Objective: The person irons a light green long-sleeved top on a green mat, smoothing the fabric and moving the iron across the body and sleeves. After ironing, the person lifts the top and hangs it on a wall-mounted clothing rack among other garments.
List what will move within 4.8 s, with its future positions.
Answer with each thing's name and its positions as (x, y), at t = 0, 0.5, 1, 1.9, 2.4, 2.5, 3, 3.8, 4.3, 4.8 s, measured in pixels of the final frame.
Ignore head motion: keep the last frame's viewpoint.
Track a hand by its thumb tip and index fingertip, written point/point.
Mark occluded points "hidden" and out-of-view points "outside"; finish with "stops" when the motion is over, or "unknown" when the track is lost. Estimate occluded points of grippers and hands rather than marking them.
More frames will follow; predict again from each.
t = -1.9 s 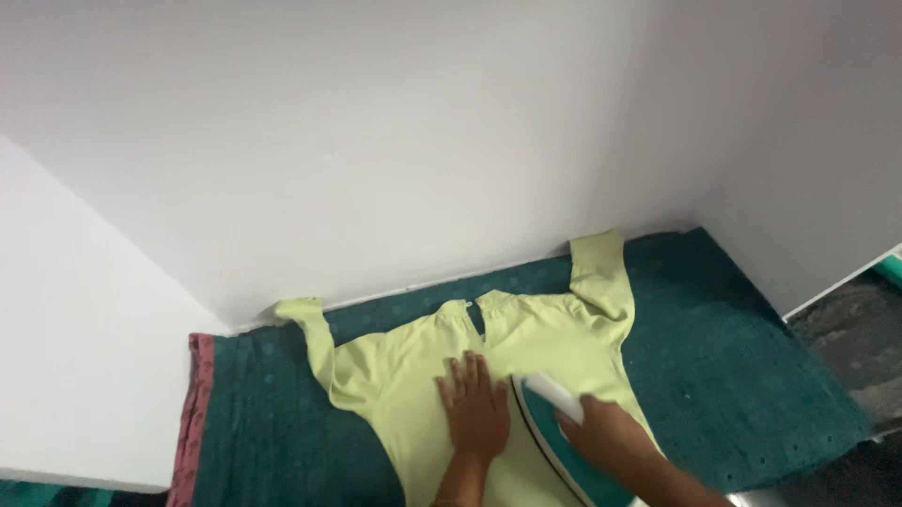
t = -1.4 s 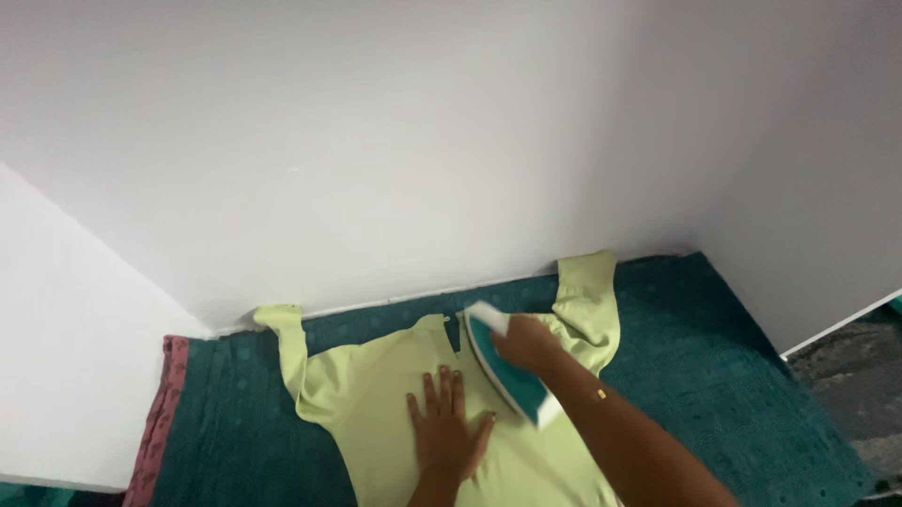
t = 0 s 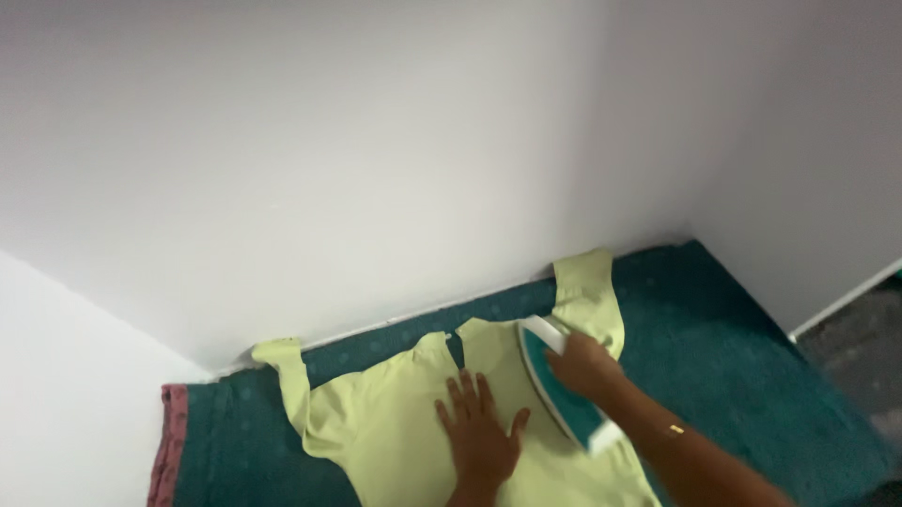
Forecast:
teal and white clothes iron: (567, 386) (542, 368) (676, 444) (815, 357) (815, 357) (815, 357) (815, 357) (746, 336) (591, 391) (642, 410)
left hand: (524, 411)/(475, 374) (521, 412)/(474, 377) (532, 407)/(485, 373) (544, 322)/(523, 296) (477, 353)/(471, 358) (465, 365)/(459, 368) (486, 337)/(479, 337) (587, 428)/(579, 412) (527, 357)/(527, 343) (534, 329)/(520, 326)
right hand: (548, 354)/(568, 356) (526, 338)/(544, 336) (648, 406)/(665, 409) (793, 399)/(856, 413) (554, 447)/(543, 416) (549, 409)/(559, 381) (613, 319)/(637, 286) (763, 369)/(777, 361) (561, 356)/(583, 349) (623, 380)/(635, 373)

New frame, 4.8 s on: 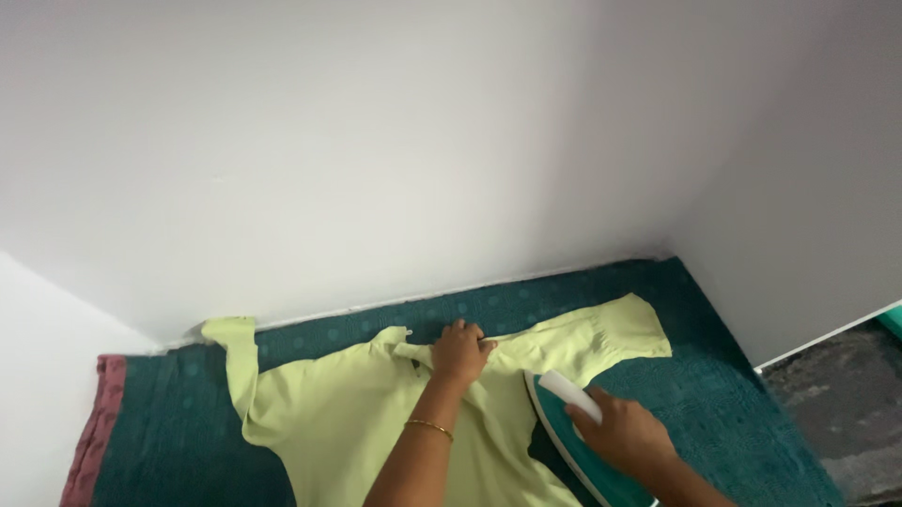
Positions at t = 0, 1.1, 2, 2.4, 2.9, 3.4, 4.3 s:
teal and white clothes iron: (585, 444) (596, 363) (531, 380) (511, 365) (508, 355) (593, 344) (667, 309)
left hand: (493, 345)/(479, 341) (533, 383)/(489, 345) (466, 369)/(443, 339) (450, 375)/(433, 340) (496, 373)/(470, 338) (529, 371)/(490, 345) (600, 356)/(542, 321)
right hand: (571, 410)/(585, 402) (581, 327)/(599, 326) (511, 346)/(526, 351) (490, 336)/(505, 337) (491, 320)/(511, 327) (572, 312)/(592, 316) (648, 281)/(668, 293)

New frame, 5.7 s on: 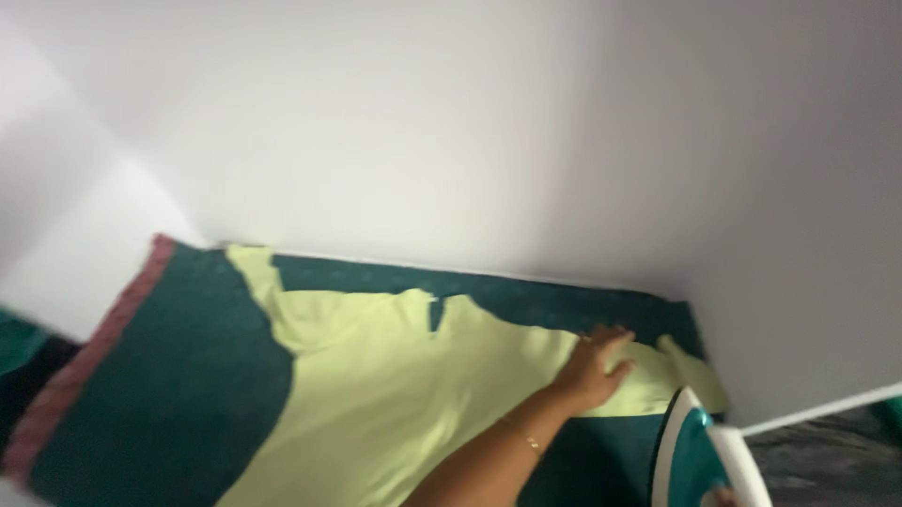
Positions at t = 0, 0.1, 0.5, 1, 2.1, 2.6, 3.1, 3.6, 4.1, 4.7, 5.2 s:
teal and white clothes iron: (670, 431) (672, 438) (435, 390) (343, 390) (426, 346) (394, 351) (390, 355) (370, 362) (360, 358) (329, 323) (296, 308)
light green long-sleeved top: (416, 394) (416, 394) (422, 405) (410, 383) (400, 392) (406, 388) (437, 391) (424, 393) (410, 395) stops
left hand: (627, 366)/(626, 337) (558, 353)/(556, 327) (364, 374)/(367, 348) (280, 343)/(285, 327) (218, 299)/(201, 281) (331, 295)/(327, 271) (354, 298)/(347, 300) (342, 289)/(339, 287) (274, 369)/(286, 353) (196, 314)/(174, 296) (190, 310)/(199, 302)

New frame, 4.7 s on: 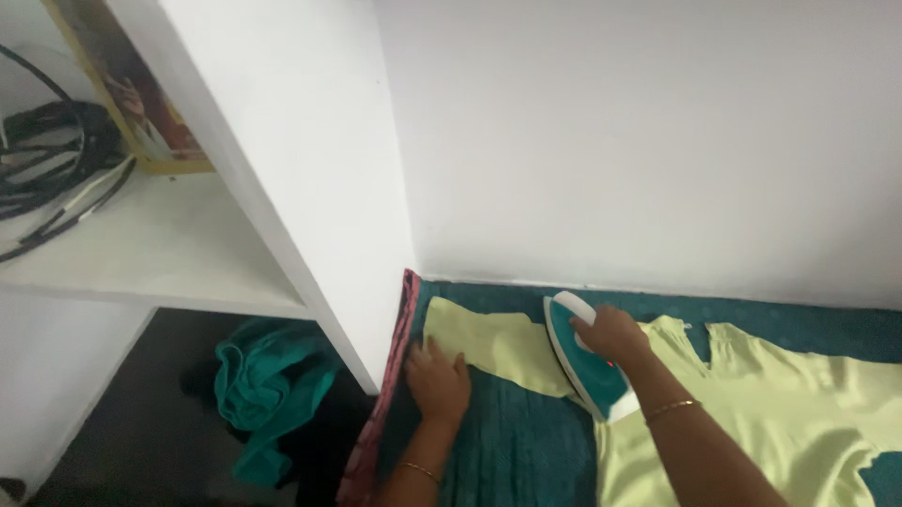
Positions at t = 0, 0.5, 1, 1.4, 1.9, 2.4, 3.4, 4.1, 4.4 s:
teal and white clothes iron: (589, 358) (556, 343) (500, 371) (444, 364) (540, 382) (480, 363) (478, 367) (627, 349) (674, 402)
left hand: (464, 356)/(435, 338) (431, 350)/(436, 341) (420, 365)/(411, 329) (423, 352)/(409, 330) (467, 350)/(456, 319) (441, 334)/(429, 306) (427, 346)/(443, 309) (499, 349)/(463, 321) (618, 362)/(588, 328)
right hand: (573, 324)/(591, 323) (553, 308)/(568, 314) (491, 332)/(513, 336) (433, 328)/(451, 326) (542, 343)/(559, 349) (474, 327)/(491, 329) (480, 326)/(495, 327) (624, 321)/(635, 317) (671, 372)/(686, 368)

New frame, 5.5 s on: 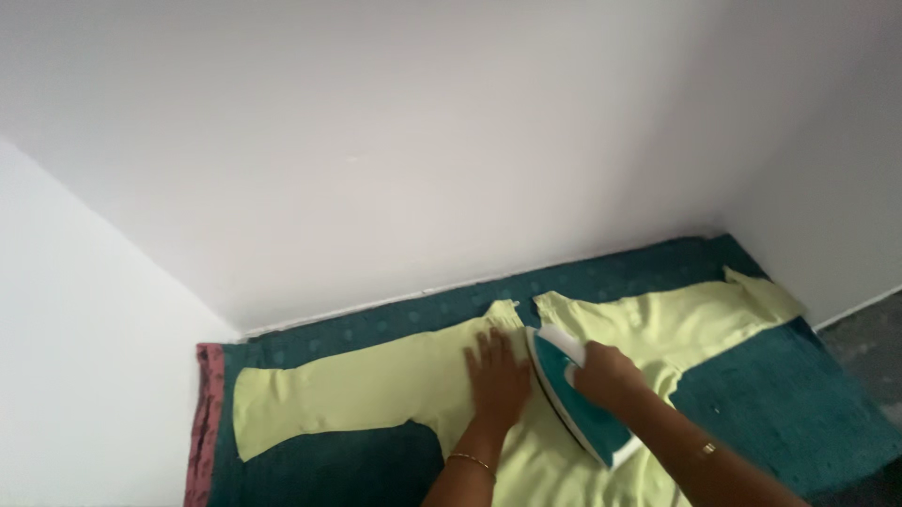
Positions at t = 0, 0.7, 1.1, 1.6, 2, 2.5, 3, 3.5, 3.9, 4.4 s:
teal and white clothes iron: (581, 399) (607, 387) (591, 366) (683, 412) (841, 374) outside outside outside stops
left hand: (532, 364)/(506, 329) (550, 385)/(509, 335) (548, 394)/(508, 337) (546, 391)/(532, 344) (639, 414)/(635, 384) outside outside (758, 405)/(730, 359) (559, 398)/(533, 364) (493, 339)/(475, 311)
right hand: (576, 368)/(589, 361) (592, 357)/(604, 351) (585, 340)/(593, 335) (675, 378)/(685, 388) (821, 395)/(827, 388) outside (890, 332)/outside (735, 359)/(745, 344) (616, 348)/(620, 320) (597, 323)/(600, 301)

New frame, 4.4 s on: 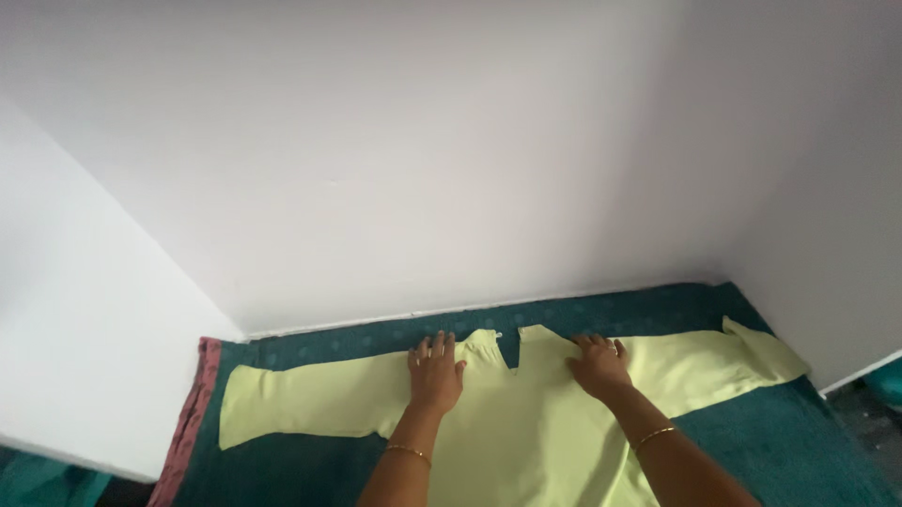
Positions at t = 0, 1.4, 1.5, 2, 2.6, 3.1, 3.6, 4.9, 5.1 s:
light green long-sleeved top: (519, 430) (485, 469) (505, 475) outside hidden outside hidden hidden hidden
left hand: (463, 364)/(449, 335) (465, 372)/(457, 350) (466, 382)/(458, 334) outside/(676, 465) outside outside outside unknown
right hand: (569, 357)/(576, 336) (518, 402)/(519, 388) (552, 407)/(552, 391) outside unknown

